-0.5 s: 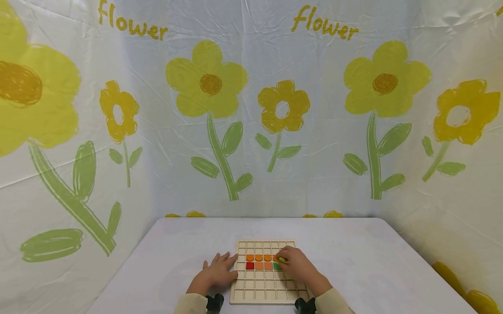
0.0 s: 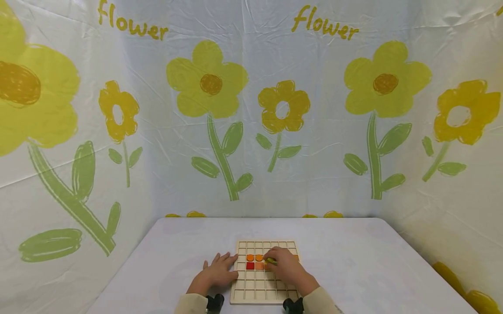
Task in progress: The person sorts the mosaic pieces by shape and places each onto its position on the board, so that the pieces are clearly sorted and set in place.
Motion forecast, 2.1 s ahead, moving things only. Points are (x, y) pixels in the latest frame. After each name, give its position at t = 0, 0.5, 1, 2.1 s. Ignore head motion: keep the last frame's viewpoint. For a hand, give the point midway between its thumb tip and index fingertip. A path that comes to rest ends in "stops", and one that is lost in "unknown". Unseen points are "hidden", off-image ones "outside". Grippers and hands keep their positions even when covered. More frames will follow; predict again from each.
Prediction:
yellow square mosaic piece: (271, 260) (258, 261) (248, 262) hidden
right hand: (265, 266) (253, 265) (244, 266) (237, 268)

